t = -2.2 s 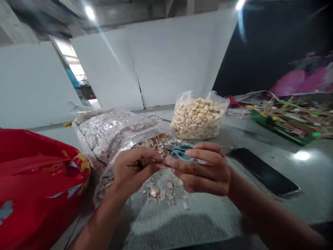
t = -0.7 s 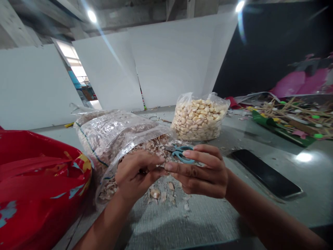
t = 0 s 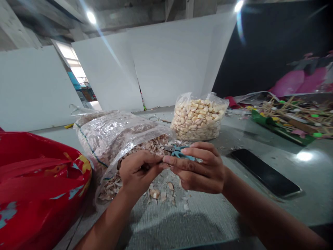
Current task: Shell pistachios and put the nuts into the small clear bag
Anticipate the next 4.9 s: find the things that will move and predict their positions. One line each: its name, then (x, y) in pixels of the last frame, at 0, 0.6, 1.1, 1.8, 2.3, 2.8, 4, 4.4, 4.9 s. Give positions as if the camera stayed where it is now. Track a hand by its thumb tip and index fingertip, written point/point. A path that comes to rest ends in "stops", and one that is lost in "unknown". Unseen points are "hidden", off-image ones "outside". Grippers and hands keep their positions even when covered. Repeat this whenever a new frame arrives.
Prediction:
pale garlic-like clove: (162, 162) (166, 146) (165, 150) (167, 150) hidden hidden (164, 148) (166, 148) (164, 149)
left hand: (164, 163)/(161, 165) (166, 149)/(164, 141) (167, 152)/(161, 137) (167, 156)/(166, 149) (159, 153)/(165, 148) (150, 146)/(156, 145) (164, 152)/(165, 145) stops
right hand: (179, 177)/(177, 174) (174, 148)/(169, 142) (170, 151)/(164, 148) (167, 149)/(168, 156) (168, 158)/(168, 159) outside/(122, 242) (163, 154)/(164, 150) (166, 153)/(165, 145) (165, 152)/(165, 149)

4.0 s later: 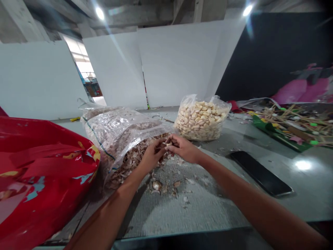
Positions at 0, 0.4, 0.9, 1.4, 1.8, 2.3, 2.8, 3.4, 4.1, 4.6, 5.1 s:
pale garlic-like clove: (169, 144) (171, 144) (168, 145) (166, 147) (168, 149) (168, 146) (167, 145) (163, 142) (158, 139) (156, 139) (155, 139)
left hand: (168, 148)/(169, 141) (168, 147)/(168, 144) (169, 149)/(168, 142) (167, 150)/(168, 144) (168, 151)/(171, 146) (169, 150)/(170, 142) (165, 151)/(171, 142) (165, 145)/(165, 138) (160, 142)/(157, 142) (158, 141)/(153, 146) (154, 139)/(151, 142)
right hand: (168, 149)/(169, 145) (171, 148)/(169, 142) (170, 147)/(169, 145) (170, 148)/(166, 149) (172, 152)/(170, 152) (173, 146)/(170, 145) (172, 149)/(168, 146) (180, 142)/(179, 143) (164, 169)/(160, 159) (158, 168)/(158, 163) unknown

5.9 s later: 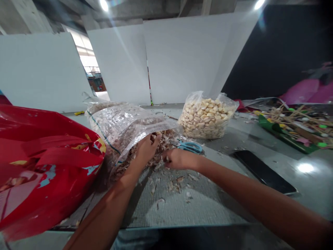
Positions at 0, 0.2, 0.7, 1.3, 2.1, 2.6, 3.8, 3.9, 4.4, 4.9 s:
pale garlic-like clove: (158, 134) (160, 135) (164, 142) (167, 156) hidden hidden hidden hidden hidden hidden
plump beige clove: hidden hidden hidden (177, 151) (174, 149) (174, 141) (173, 142) stops
left hand: (159, 135)/(155, 138) (161, 137)/(160, 133) (166, 142)/(168, 141) (168, 160)/(168, 155) (176, 155)/(177, 150) (175, 145)/(173, 143) (175, 146)/(173, 141) (175, 145)/(174, 141) (172, 146)/(171, 142) (172, 146)/(171, 144)
right hand: (168, 167)/(165, 163) (176, 168)/(173, 165) (184, 167)/(181, 167) (176, 155)/(180, 157) (176, 152)/(177, 158) (176, 144)/(174, 149) (177, 141)/(177, 147) (177, 140)/(176, 147) (175, 144)/(171, 142) (175, 145)/(170, 144)

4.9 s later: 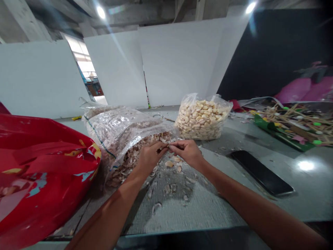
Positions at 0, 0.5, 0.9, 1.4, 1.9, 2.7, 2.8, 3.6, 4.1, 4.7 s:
right hand: (170, 148)/(166, 147) (172, 150)/(169, 149) (175, 142)/(175, 143) (173, 146)/(169, 144) (176, 146)/(173, 144) (173, 145)/(169, 144) (173, 143)/(170, 144) (174, 147)/(170, 145) (174, 145)/(171, 146) (177, 139)/(177, 141)

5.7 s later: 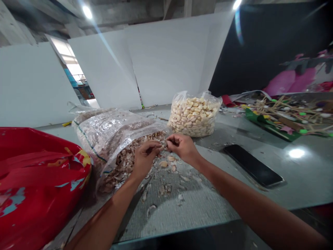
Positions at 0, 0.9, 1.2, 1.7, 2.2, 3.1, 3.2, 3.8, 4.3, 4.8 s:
plump beige clove: (160, 147) (162, 145) (196, 102) hidden hidden hidden hidden hidden hidden hidden
small pinkish clove: (173, 168) (173, 168) (173, 168) (173, 168) (173, 168) (165, 146) (160, 144) stops
left hand: (162, 149)/(162, 148) (160, 148)/(162, 143) (157, 144)/(160, 139) (156, 144)/(157, 138) (160, 156)/(162, 154) (164, 152)/(165, 146) (162, 149)/(162, 144) (159, 147)/(159, 142) (158, 148)/(161, 146) (158, 148)/(161, 145)
right hand: (167, 143)/(164, 144) (164, 145)/(163, 142) (192, 102)/(192, 99) (181, 116)/(178, 112) (173, 162)/(170, 158) (166, 154)/(165, 153) (161, 148)/(159, 148) (162, 146)/(158, 146) (163, 148)/(161, 150) (163, 149)/(161, 148)

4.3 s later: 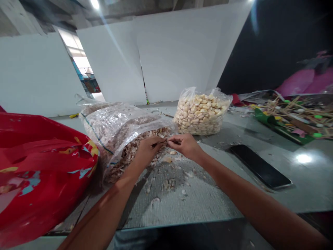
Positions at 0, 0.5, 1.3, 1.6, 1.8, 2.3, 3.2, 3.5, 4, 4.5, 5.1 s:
small pinkish clove: (166, 142) (167, 140) (165, 140) (165, 140) (165, 141) (166, 140) (166, 139) (167, 139) (162, 137) (166, 138) (168, 140)
left hand: (164, 143)/(167, 141) (163, 143)/(166, 140) (163, 143)/(164, 141) (162, 143)/(164, 142) (162, 143)/(164, 144) (164, 144)/(166, 144) (166, 142)/(165, 138) (166, 142)/(165, 138) (163, 138)/(163, 133) (166, 139)/(166, 136) (167, 140)/(168, 136)
right hand: (169, 143)/(166, 145) (169, 144)/(167, 143) (167, 141)/(164, 143) (167, 141)/(164, 143) (167, 143)/(164, 144) (168, 143)/(165, 144) (170, 140)/(166, 140) (172, 141)/(168, 141) (175, 136)/(170, 133) (170, 139)/(166, 137) (170, 143)/(167, 141)

